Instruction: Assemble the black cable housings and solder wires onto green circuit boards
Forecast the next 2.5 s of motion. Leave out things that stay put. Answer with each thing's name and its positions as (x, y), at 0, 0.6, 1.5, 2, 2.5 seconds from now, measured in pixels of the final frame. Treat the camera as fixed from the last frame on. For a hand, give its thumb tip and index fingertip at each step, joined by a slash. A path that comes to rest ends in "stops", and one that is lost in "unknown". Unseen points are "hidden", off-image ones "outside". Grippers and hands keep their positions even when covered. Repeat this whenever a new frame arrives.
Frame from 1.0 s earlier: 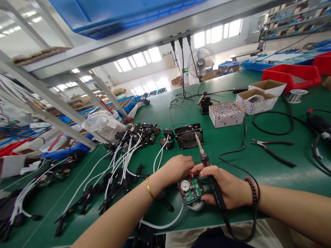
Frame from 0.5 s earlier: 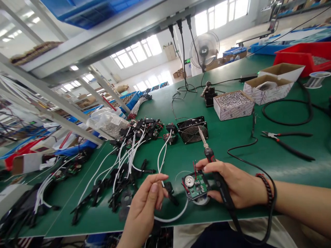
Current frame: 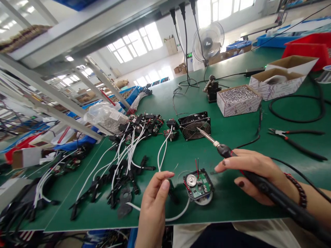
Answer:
soldering iron: (253, 178) (258, 168) (254, 172) stops
thin solder wire: (175, 168) (181, 186) (182, 186) (183, 184) (182, 190)
left hand: (167, 180)/(169, 178) (174, 186)/(172, 195) (177, 184)/(173, 195) (178, 183)/(175, 193) (176, 187)/(173, 198)
right hand: (235, 179)/(223, 168) (260, 168)/(243, 165) (244, 174)/(235, 173) (246, 174)/(235, 173) (253, 175)/(240, 173)

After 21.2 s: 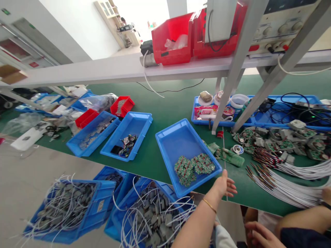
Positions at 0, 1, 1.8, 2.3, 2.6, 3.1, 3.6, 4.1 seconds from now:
green circuit board panel: hidden (185, 173) (188, 180) (190, 192) (193, 153) (174, 142) stops
green circuit board panel: hidden hidden hidden hidden hidden hidden (189, 175) (190, 185)

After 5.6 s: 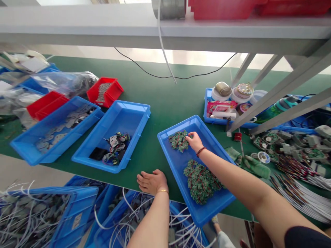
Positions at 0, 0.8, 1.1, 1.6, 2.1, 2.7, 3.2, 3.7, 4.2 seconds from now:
green circuit board panel: hidden (193, 168) (197, 170) (196, 167) (193, 163) (191, 133) stops
green circuit board panel: hidden hidden hidden hidden hidden (198, 182) (198, 186) (192, 177) (191, 138)
right hand: (184, 135)/(186, 134) (194, 167)/(197, 164) (195, 168)/(196, 166) (194, 166)/(195, 165) (193, 162)/(194, 161) (189, 140)/(190, 132) (196, 190)/(191, 181) (193, 170)/(193, 170) (189, 129)/(189, 128)

